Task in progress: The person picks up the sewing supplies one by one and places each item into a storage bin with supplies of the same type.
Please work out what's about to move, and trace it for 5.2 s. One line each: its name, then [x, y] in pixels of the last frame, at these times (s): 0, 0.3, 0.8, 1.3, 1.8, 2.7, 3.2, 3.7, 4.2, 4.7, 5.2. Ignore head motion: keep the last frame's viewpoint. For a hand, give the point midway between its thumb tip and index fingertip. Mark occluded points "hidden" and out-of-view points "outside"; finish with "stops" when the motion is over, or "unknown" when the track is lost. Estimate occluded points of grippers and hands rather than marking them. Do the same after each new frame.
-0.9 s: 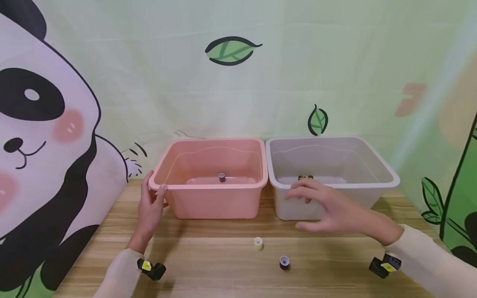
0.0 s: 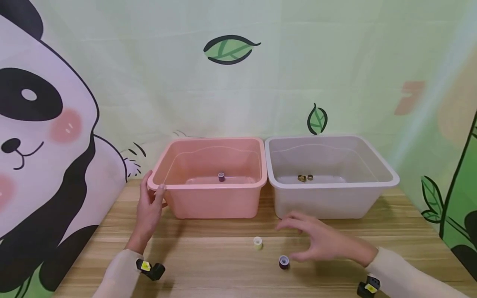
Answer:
dark purple thread spool: [284, 262] [284, 262] [284, 262] [284, 262] [283, 258] [282, 255] [282, 254] [280, 248] [279, 243] [277, 238] [276, 232]
right hand: [276, 235] [273, 242] [272, 246] [273, 252] [274, 251] [275, 249] [275, 249] [274, 243] [273, 238] [271, 232] [270, 228]

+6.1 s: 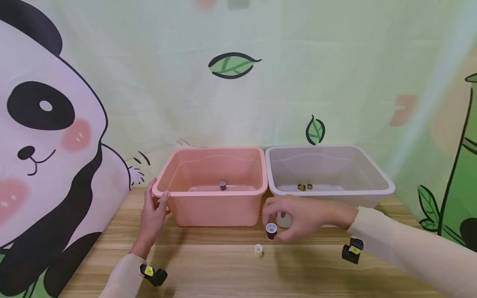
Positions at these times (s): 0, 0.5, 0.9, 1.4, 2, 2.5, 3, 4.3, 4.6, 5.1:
dark purple thread spool: [271, 231] [265, 213] [260, 198] [253, 184] [241, 169] [234, 162] [224, 156] [222, 158] [226, 189] [226, 189]
right hand: [266, 227] [260, 210] [256, 198] [250, 185] [240, 172] [233, 165] [223, 160] [220, 162] [218, 161] [217, 159]

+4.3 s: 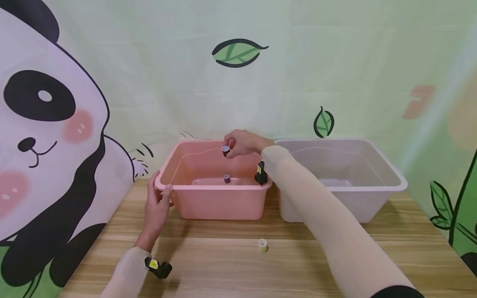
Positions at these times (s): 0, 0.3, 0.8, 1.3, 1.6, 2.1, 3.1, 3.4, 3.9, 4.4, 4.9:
dark purple thread spool: [226, 151] [230, 183] stops
right hand: [224, 154] [222, 153] [221, 152] [221, 149] [223, 148] [230, 148] [236, 158] [238, 164] [244, 178] [253, 195] [255, 204]

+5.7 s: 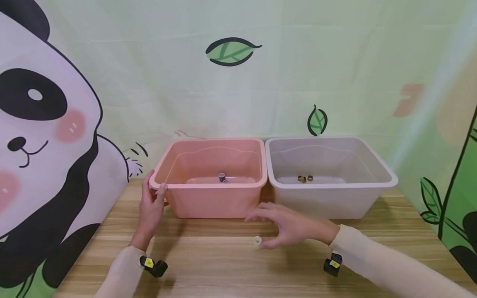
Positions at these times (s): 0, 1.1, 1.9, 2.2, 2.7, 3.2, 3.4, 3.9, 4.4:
right hand: [248, 227] [251, 235] [254, 239] [254, 239] [254, 239] [253, 237] [253, 236] stops

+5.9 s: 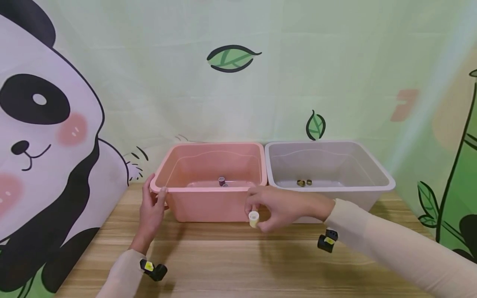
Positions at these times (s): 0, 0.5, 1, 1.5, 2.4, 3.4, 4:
pale yellow thread spool: [254, 219] [253, 211] [249, 198] [243, 178] [228, 163] [220, 153] [220, 155]
right hand: [250, 217] [249, 209] [245, 198] [241, 179] [229, 165] [218, 157] [218, 158]

